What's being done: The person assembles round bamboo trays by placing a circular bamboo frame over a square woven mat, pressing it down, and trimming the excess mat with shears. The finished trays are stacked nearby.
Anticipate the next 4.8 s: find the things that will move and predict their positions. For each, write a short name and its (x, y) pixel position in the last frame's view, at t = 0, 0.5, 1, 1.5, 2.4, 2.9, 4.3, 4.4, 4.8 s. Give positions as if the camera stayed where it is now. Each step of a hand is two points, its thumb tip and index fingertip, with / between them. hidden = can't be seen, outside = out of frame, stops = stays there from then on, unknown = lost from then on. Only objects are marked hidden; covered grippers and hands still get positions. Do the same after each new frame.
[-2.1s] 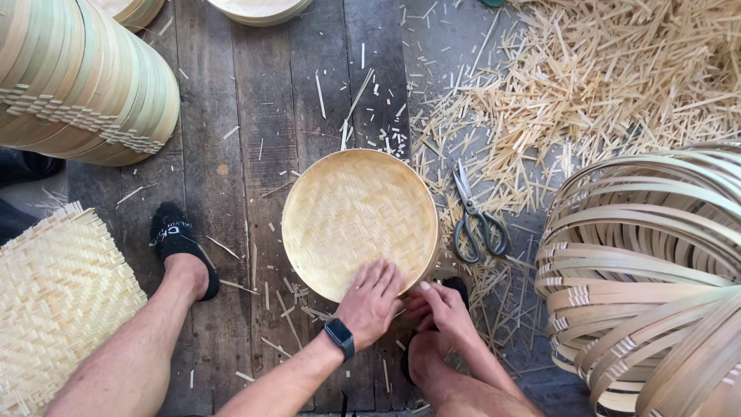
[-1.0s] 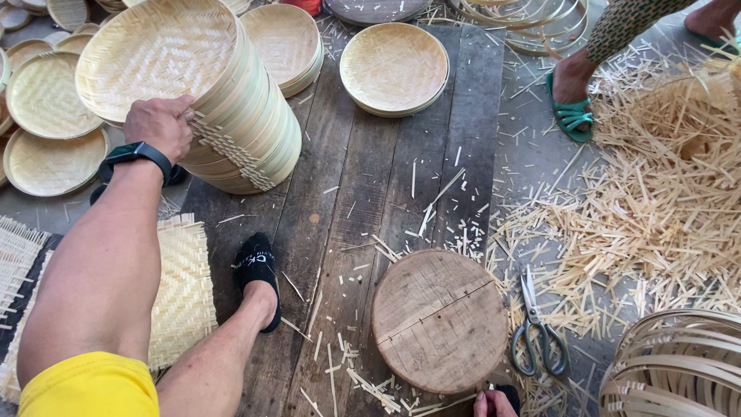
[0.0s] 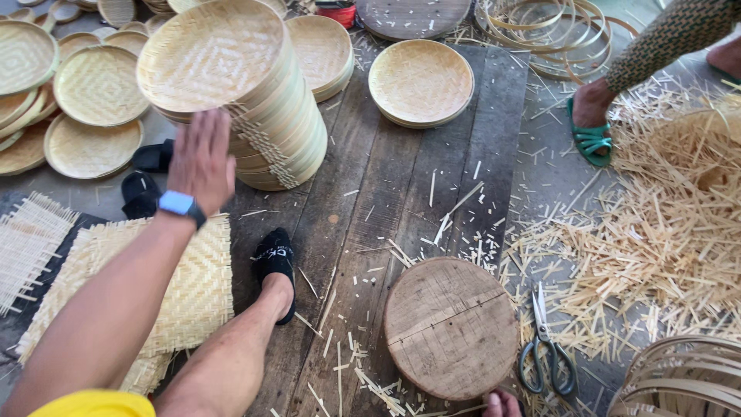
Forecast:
round woven bamboo tray: (211, 53) (211, 53) (209, 55) (223, 57) (236, 55) (234, 52) hidden hidden hidden
square woven bamboo mat: (185, 284) (185, 284) (185, 284) (185, 284) (185, 284) (185, 284) (496, 335) (481, 328) (459, 311)
left hand: (237, 163)/(228, 111) (255, 298)/(199, 276) (256, 115)/(247, 96) (262, 112)/(257, 113) (268, 117)/(261, 109) (274, 169)/(252, 128) (418, 387)/(456, 371) (412, 398)/(444, 375) (391, 292)/(383, 289)
right hand: (503, 375)/(501, 375) (449, 398)/(441, 407) (479, 356)/(481, 356) (477, 372)/(477, 372) (487, 375)/(483, 378) (525, 360)/(526, 368) (583, 357)/(533, 349) (526, 351)/(523, 349) (510, 337)/(527, 338)

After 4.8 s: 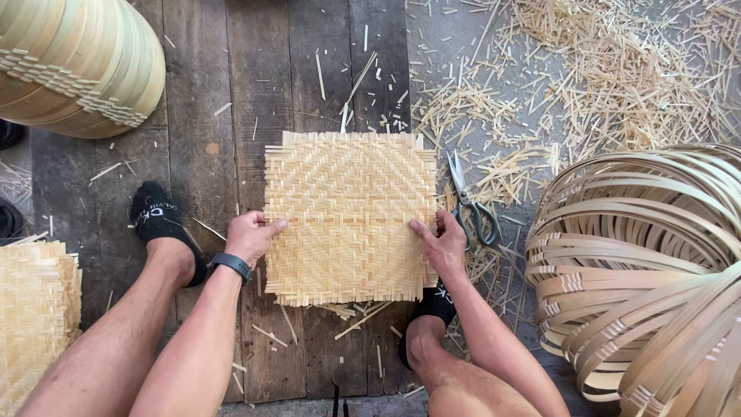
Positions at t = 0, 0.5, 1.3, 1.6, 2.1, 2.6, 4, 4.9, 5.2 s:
square woven bamboo mat: (351, 219) (370, 204) (336, 221) (327, 222) (323, 203) (322, 200) (344, 218) stops
thin bamboo hoop: hidden hidden hidden hidden outside outside hidden (399, 314) (421, 335)
tied bundle of bamboo hoops: (643, 272) (643, 272) (643, 272) (643, 272) (704, 299) (710, 274) (730, 282) stops
left hand: (288, 218)/(280, 217) (325, 249)/(320, 258) (279, 225)/(263, 227) (301, 247)/(273, 203) (324, 276)/(314, 221) (321, 275)/(315, 225) (375, 246)/(338, 190) (300, 216)/(309, 250) (314, 206)/(318, 250)
right hand: (412, 224)/(429, 219) (357, 263)/(360, 225) (354, 272)/(356, 229) (352, 275)/(360, 227) (586, 415)/outside (586, 331)/(700, 379) unknown

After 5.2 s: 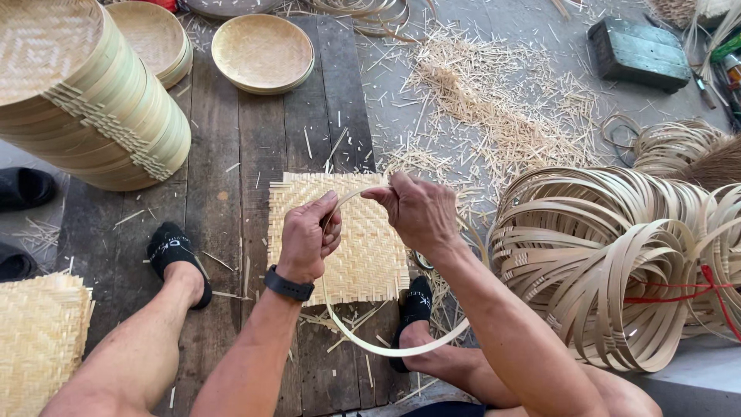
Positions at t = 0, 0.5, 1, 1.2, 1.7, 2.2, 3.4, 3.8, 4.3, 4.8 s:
thin bamboo hoop: (399, 269) (396, 229) (397, 281) (411, 311) (409, 301) (365, 199) (337, 236) (336, 240) stops
left hand: (328, 194)/(331, 219) (311, 192)/(341, 210) (340, 209)/(355, 233) (336, 199)/(362, 256) (333, 195)/(355, 249) (263, 180)/(283, 192) (277, 226)/(273, 223) (283, 238)/(276, 235) stops
right hand: (368, 194)/(404, 201) (454, 153)/(455, 183) (361, 240)/(383, 209) (359, 252)/(393, 232) (359, 241)/(387, 231) (462, 173)/(439, 172) (393, 228)/(398, 217) (394, 238)/(397, 231) stops

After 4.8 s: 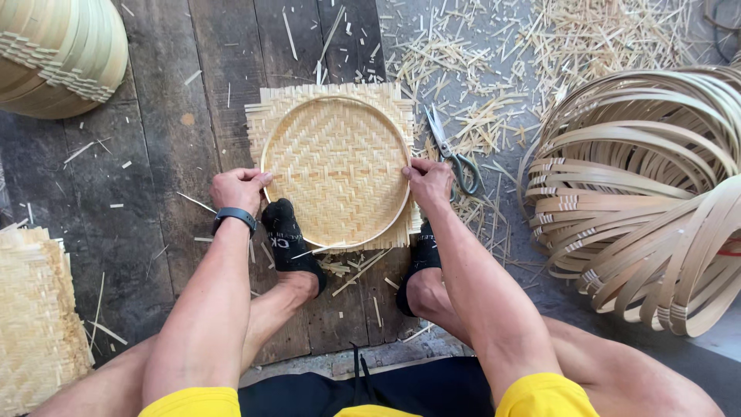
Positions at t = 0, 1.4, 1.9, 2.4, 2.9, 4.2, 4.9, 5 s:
left hand: (271, 172)/(260, 169) (334, 94)/(333, 88) (335, 96)/(335, 90) (333, 102)/(331, 95) (335, 107)/(326, 88) (336, 262)/(334, 254) (338, 250)/(335, 236) (341, 237)/(335, 221)
right hand: (404, 168)/(413, 158) (343, 255)/(318, 205) (405, 153)/(412, 145) (406, 152)/(410, 148) (354, 269)/(331, 220) (374, 251)/(370, 246) (368, 260)/(357, 223) (356, 270)/(343, 207)

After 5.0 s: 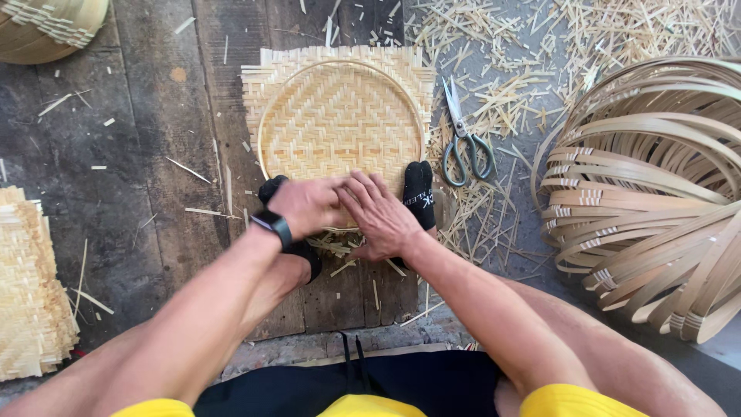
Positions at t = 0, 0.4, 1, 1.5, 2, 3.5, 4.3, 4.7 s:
square woven bamboo mat: (340, 139) (348, 145) (346, 159) (346, 165) (345, 169) (349, 152) (342, 153) (347, 123)
thin bamboo hoop: (340, 145) (348, 148) (346, 160) (346, 165) (345, 169) (349, 155) (342, 154) (347, 119)
left hand: (342, 217)/(336, 199) (354, 57)/(350, 58) (360, 62)/(341, 87) (361, 74)/(347, 91) (357, 76)/(344, 91) (272, 82)/(280, 115) (243, 118)/(260, 151) (205, 110)/(253, 105)
right hand: (355, 252)/(346, 185) (349, 230)/(336, 183) (398, 92)/(399, 115) (382, 87)/(384, 94) (409, 106)/(404, 136) (318, 233)/(301, 194) (422, 133)/(430, 124) (474, 98)/(434, 109)

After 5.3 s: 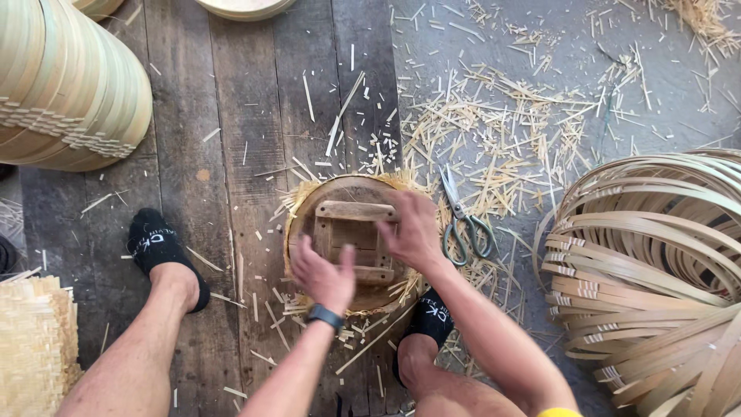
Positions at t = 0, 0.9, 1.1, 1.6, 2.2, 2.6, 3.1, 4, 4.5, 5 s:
square woven bamboo mat: (353, 246) (351, 264) (351, 264) (348, 264) (350, 261) (346, 257) (344, 250) (345, 259) stops
thin bamboo hoop: (353, 246) (352, 262) (351, 263) (349, 262) (350, 260) (347, 256) (344, 250) (345, 257) stops
round wooden mold: (353, 243) (354, 261) (351, 261) (348, 262) (350, 259) (347, 256) (345, 248) (346, 255) stops
green-handled metal shears: (460, 218) (458, 219) (460, 222) (423, 256) (453, 248) (407, 205) (424, 223) (423, 222) (426, 242) (427, 228)
left hand: (345, 245)/(298, 234) (334, 228)/(296, 198) (325, 232)/(293, 211) (312, 228)/(293, 212) (304, 297)/(299, 296) (311, 293)/(304, 299) (393, 250)/(354, 211) (375, 294)/(389, 242) (355, 302)/(389, 262) (401, 259)/(355, 232)
right hand: (383, 225)/(394, 193) (460, 233)/(483, 223) (457, 252)/(476, 232) (409, 271)/(418, 277) (455, 272)/(472, 252) (436, 217)/(434, 199) (431, 244)/(452, 226) (430, 236)/(449, 226) (430, 259)/(450, 247) (431, 242)/(451, 228)

